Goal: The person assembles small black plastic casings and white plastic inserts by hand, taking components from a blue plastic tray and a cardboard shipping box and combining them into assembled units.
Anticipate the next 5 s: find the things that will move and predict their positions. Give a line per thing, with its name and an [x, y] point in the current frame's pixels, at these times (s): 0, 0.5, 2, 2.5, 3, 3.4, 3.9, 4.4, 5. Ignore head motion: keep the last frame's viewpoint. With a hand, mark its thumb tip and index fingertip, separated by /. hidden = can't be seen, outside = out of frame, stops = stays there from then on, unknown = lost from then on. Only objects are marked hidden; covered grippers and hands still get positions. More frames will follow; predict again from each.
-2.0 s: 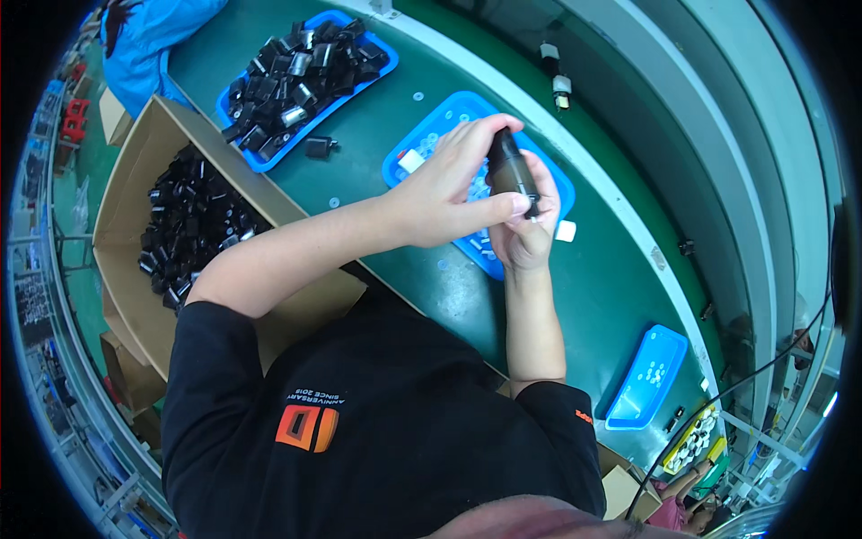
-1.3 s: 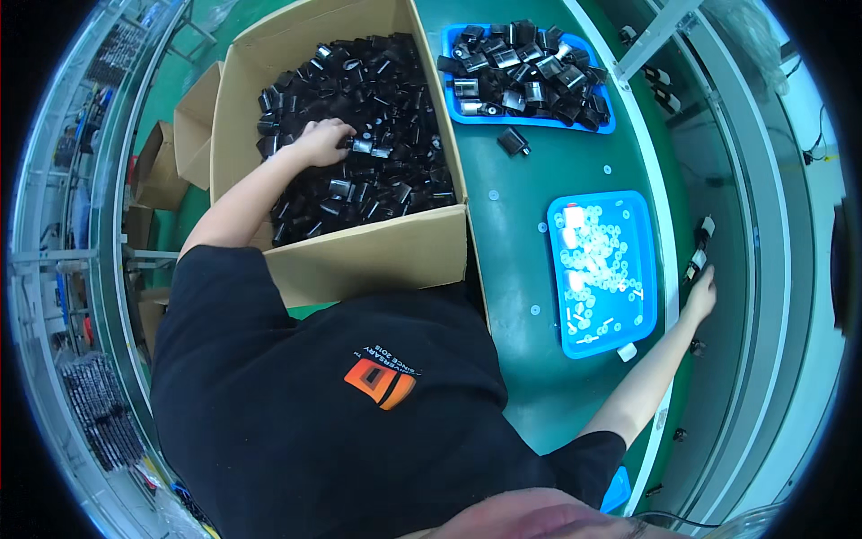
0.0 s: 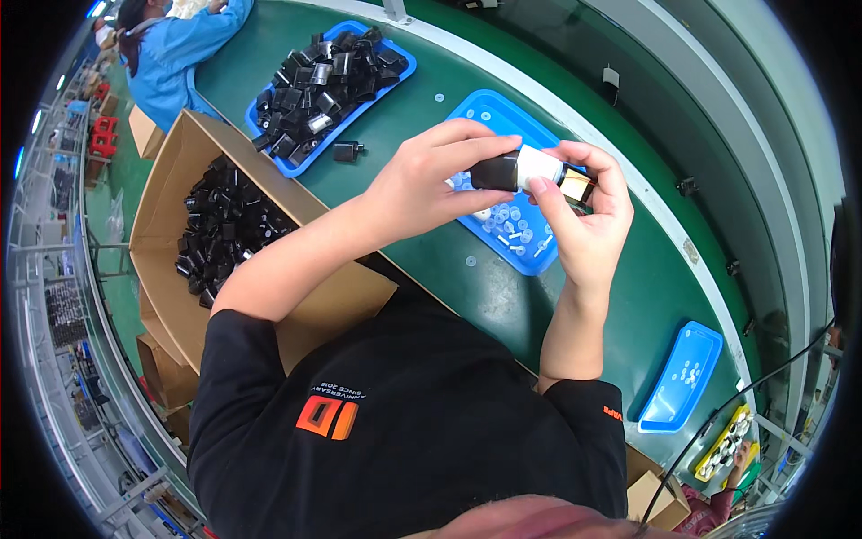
black plastic casing: [494, 171] [493, 175] [550, 193] [553, 161] [596, 114] hidden hidden hidden hidden
white insert with black base: [555, 175] [537, 175] hidden [517, 119] [580, 106] hidden hidden hidden hidden
black plastic casing: hidden hidden hidden hidden hidden hidden hidden [320, 166] [480, 162]
white insert with black base: [610, 84] [610, 84] [610, 84] [610, 84] [610, 84] [668, 137] [688, 146] [456, 139] [557, 165]
left hand: [493, 198]/[518, 146] [488, 191]/[513, 150] [549, 220]/[572, 169] [544, 197]/[521, 113] [452, 160]/[436, 84] [220, 218]/[212, 203] [234, 232]/[222, 223] [328, 186]/[314, 150] [486, 184]/[502, 141]
right hand: [536, 184]/[561, 150] [517, 182]/[527, 159] [587, 185]/[550, 127] [548, 197]/[544, 124] [587, 124]/[600, 106] [670, 129]/[688, 130] [698, 147]/[693, 139] [584, 161]/[581, 124] [530, 177]/[538, 152]

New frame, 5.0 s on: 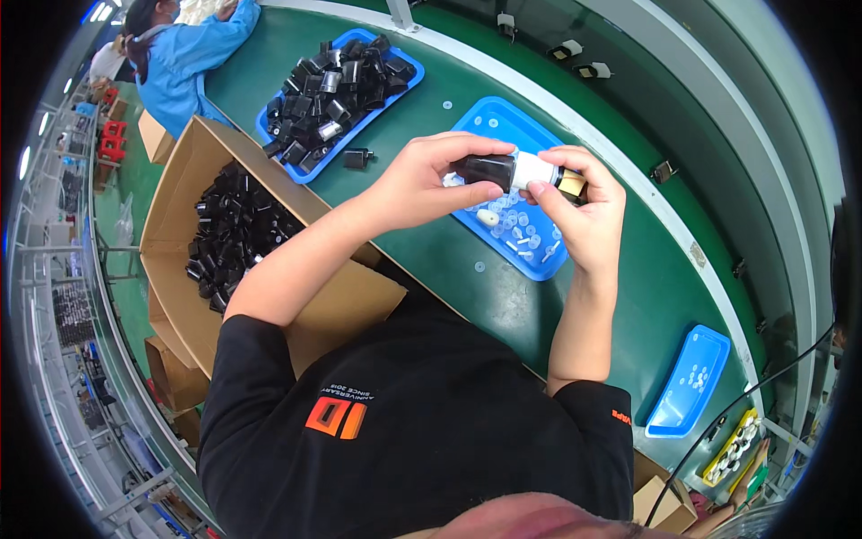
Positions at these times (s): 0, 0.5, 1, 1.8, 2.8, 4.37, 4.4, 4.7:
black plastic casing: [486, 170] [485, 174] [559, 207] [563, 215] [524, 173] hidden hidden hidden
white insert with black base: [550, 177] [506, 175] hidden hidden [459, 130] hidden hidden hidden
white insert with black base: [566, 50] [566, 50] [566, 50] [566, 50] [566, 50] hidden hidden [660, 114]
left hand: [493, 191]/[508, 149] [489, 195]/[504, 153] [555, 232]/[576, 181] [560, 242]/[584, 185] [527, 210]/[523, 99] [239, 218]/[232, 200] [246, 219]/[240, 197] [249, 207]/[251, 193]
right hand: [535, 185]/[544, 160] [516, 186]/[520, 162] [566, 190]/[553, 170] [583, 206]/[560, 173] [521, 207]/[516, 133] [654, 113]/[666, 119] [653, 113]/[665, 119] [659, 121]/[668, 119]

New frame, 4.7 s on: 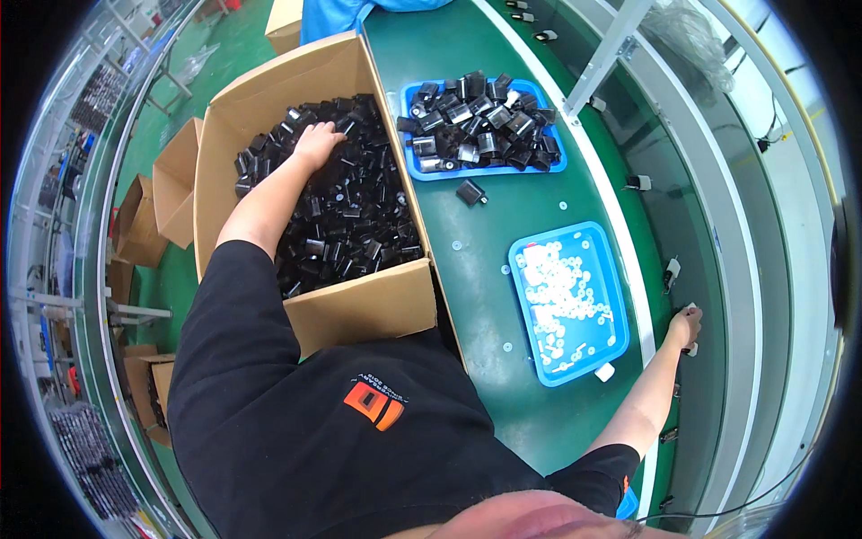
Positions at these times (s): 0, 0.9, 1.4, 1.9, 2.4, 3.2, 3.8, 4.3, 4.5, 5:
black plastic casing: hidden [595, 275] [596, 279] [603, 307] [622, 355] [623, 316] [643, 288] hidden hidden hidden
white insert with black base: [691, 311] [650, 333] [645, 325] [642, 332] [642, 317] [642, 292] [660, 279] hidden hidden hidden
white insert with black base: [712, 394] [712, 394] [712, 394] [712, 394] [712, 394] [712, 394] [712, 394] [689, 365] [694, 372] [689, 361]
left hand: [338, 145]/[349, 135] [583, 290]/[617, 270] [590, 297]/[616, 274] [599, 328]/[640, 296] [617, 373]/[652, 348] [599, 340]/[653, 268] [606, 287]/[615, 231] [351, 113]/[352, 109] [321, 139]/[328, 120] [327, 133]/[320, 115]
right hand: [690, 318]/[696, 320] [628, 333]/[653, 312] [612, 313]/[634, 306] [615, 330]/[630, 312] [628, 351]/[624, 324] [610, 339]/[636, 283] [628, 298]/[655, 282] [686, 370]/[698, 366] [692, 368]/[696, 367] [686, 371]/[691, 357]

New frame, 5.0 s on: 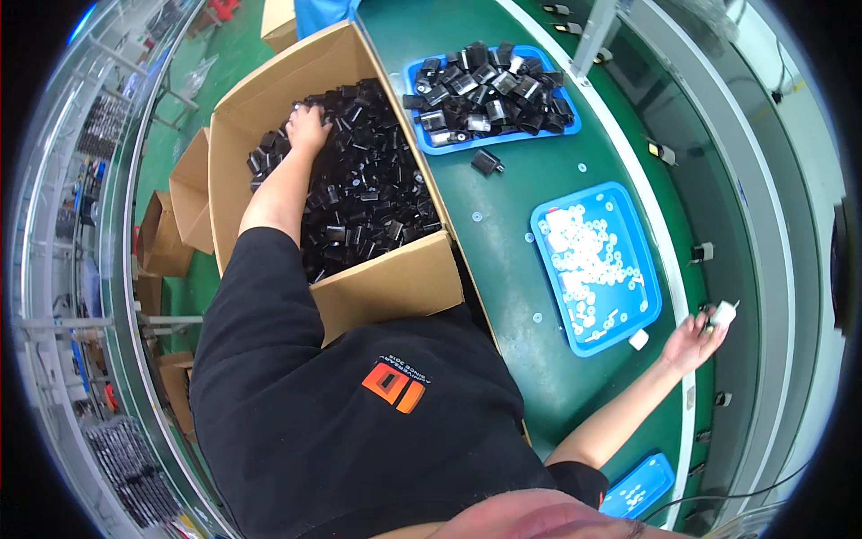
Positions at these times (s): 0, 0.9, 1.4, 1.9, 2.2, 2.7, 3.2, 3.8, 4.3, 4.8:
black plastic casing: hidden [597, 241] [620, 245] [624, 246] [629, 260] [654, 316] [647, 313] [654, 271] [652, 279] [647, 282]
white insert with black base: [721, 317] [705, 337] [709, 325] [702, 299] [701, 302] hidden hidden [699, 254] [695, 257] [701, 262]
left hand: [329, 127]/[319, 111] [578, 245]/[612, 238] [614, 263]/[641, 244] [625, 265]/[643, 243] [624, 283]/[652, 255] [649, 334]/[681, 305] [647, 333]/[680, 301] [628, 293]/[664, 221] [640, 297]/[649, 233] [635, 299]/[649, 240]
right hand: [719, 328]/[722, 313] [621, 302]/[646, 288] [651, 301]/[668, 289] [645, 277]/[661, 265] [642, 284]/[656, 266] [662, 304]/[649, 280] [654, 287]/[637, 266] [642, 295]/[656, 237] [639, 303]/[659, 246] [626, 301]/[656, 253]

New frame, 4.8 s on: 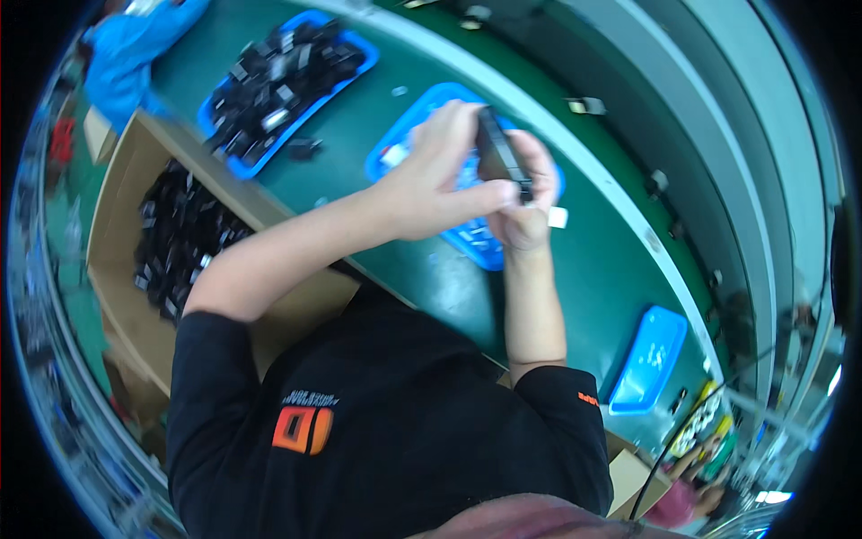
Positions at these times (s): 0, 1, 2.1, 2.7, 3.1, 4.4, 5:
black plastic casing: hidden hidden [331, 165] [422, 154] [429, 162] [488, 153] [490, 152]
white insert with black base: [586, 105] [576, 89] [495, 170] [489, 157] [481, 166] hidden [463, 113]
left hand: [500, 195]/[484, 122] [167, 245]/[149, 236] [329, 188]/[342, 147] [432, 176]/[446, 131] [432, 187]/[445, 139] [477, 189]/[495, 104] [499, 199]/[458, 100]
right hand: [491, 202]/[502, 130] [574, 99]/[582, 94] [489, 189]/[501, 152] [474, 170]/[484, 140] [459, 174]/[466, 148] [484, 189]/[483, 111] [493, 186]/[479, 114]

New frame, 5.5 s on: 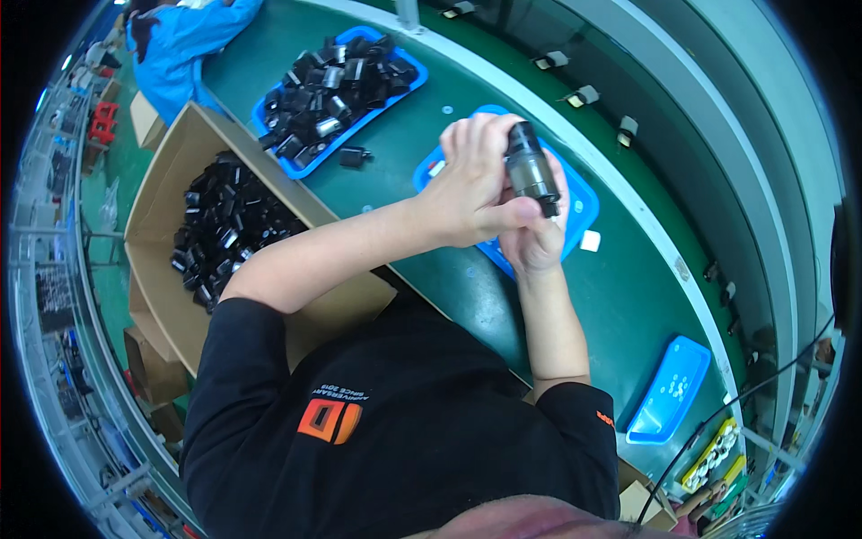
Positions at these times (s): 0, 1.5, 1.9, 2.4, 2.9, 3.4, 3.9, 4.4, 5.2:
black plastic casing: hidden [185, 180] [439, 154] [492, 179] [498, 185] [557, 203] [561, 208] [553, 205] [514, 168]
white insert with black base: [626, 129] [640, 143] [554, 189] [546, 185] [538, 184] hidden hidden hidden [496, 131]
left hand: [537, 226]/[510, 121] [205, 169]/[204, 164] [458, 187]/[463, 137] [488, 207]/[515, 151] [500, 214]/[525, 153] [552, 232]/[573, 177] [558, 240]/[577, 181] [546, 232]/[568, 178] [506, 200]/[506, 112]
right hand: [521, 214]/[531, 147] [647, 153]/[644, 132] [550, 201]/[571, 163] [524, 189]/[542, 166] [523, 191]/[530, 155] [554, 188]/[535, 170] [564, 194]/[548, 180] [578, 186]/[541, 157] [515, 203]/[517, 138]

